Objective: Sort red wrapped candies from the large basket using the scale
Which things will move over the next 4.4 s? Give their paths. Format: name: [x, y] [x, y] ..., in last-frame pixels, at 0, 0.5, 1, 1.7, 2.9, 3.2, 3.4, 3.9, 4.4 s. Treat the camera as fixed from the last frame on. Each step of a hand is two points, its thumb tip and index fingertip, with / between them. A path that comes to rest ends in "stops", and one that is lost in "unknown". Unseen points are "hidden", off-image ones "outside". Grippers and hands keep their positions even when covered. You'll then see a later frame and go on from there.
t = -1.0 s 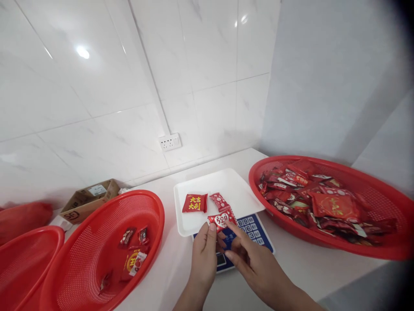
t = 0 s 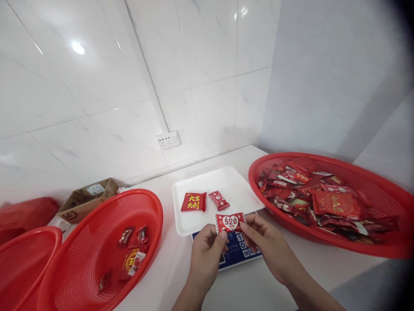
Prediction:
red 520 candy: [230, 222] [232, 232] [231, 233] [229, 239] [235, 236] [235, 233] [235, 233] [234, 229] [231, 227]
left hand: [226, 230]/[225, 240] [215, 227]/[218, 217] [228, 234]/[222, 223] [222, 232]/[224, 251] unknown
right hand: [239, 222]/[241, 229] [244, 228]/[240, 232] [242, 230]/[236, 225] [236, 234]/[235, 237] [238, 233]/[240, 239] [238, 230]/[239, 238] [237, 230]/[240, 237] [237, 226]/[241, 235] [240, 221]/[240, 230]

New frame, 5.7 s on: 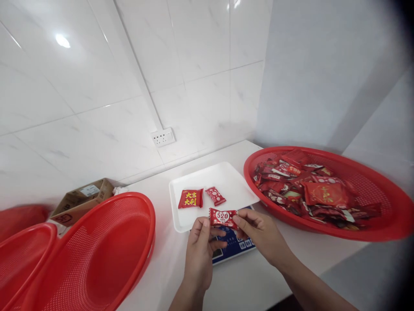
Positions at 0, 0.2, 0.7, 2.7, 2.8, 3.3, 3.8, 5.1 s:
red 520 candy: [223, 217] [216, 219] [123, 272] stops
dark red candy with white emblem: hidden hidden hidden [281, 172] [276, 174] [217, 186] stops
left hand: [211, 219]/[215, 222] [211, 222]/[214, 218] [148, 231]/[152, 217] [178, 229]/[176, 225] [180, 229]/[179, 225] [167, 239]/[166, 235] [155, 237]/[152, 230] [221, 243]/[221, 232]
right hand: [230, 216]/[233, 225] [229, 221]/[226, 223] [238, 223]/[230, 219] [283, 173]/[278, 170] [275, 173]/[270, 173] [250, 183]/[242, 174] [272, 188]/[265, 184] [228, 201]/[225, 214]

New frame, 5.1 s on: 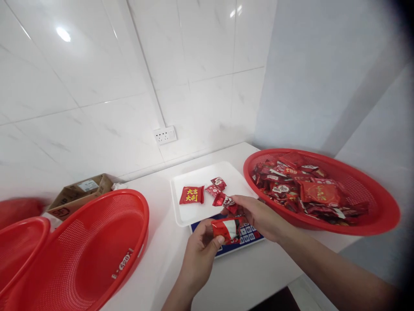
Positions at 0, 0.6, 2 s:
plain red square packet: [224, 230] [215, 249] [210, 210]
red candy with white label: [224, 200] [233, 191] [236, 198]
left hand: [224, 234]/[224, 224] [212, 254]/[209, 247] [203, 207]/[188, 192]
right hand: [231, 195]/[227, 208] [235, 189]/[234, 195] [233, 235]/[226, 212]

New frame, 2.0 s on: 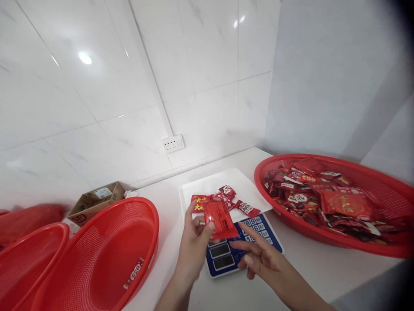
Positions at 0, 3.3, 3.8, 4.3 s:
red candy with white label: [246, 208] [246, 208] [245, 205] [239, 201]
right hand: [245, 249]/[237, 223] [224, 187]/[220, 182] [247, 210]/[238, 204] [237, 209]/[228, 202]

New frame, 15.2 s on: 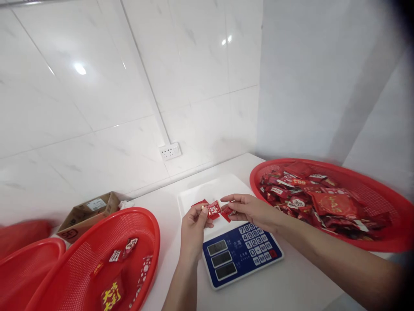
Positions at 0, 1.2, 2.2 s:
red candy with gold ends: [214, 210] [224, 215] [229, 206]
left hand: [208, 206]/[211, 206] [217, 209]/[212, 203] [233, 209]/[224, 198]
right hand: [226, 204]/[221, 201] [228, 217]/[229, 217] [235, 209]/[234, 210]

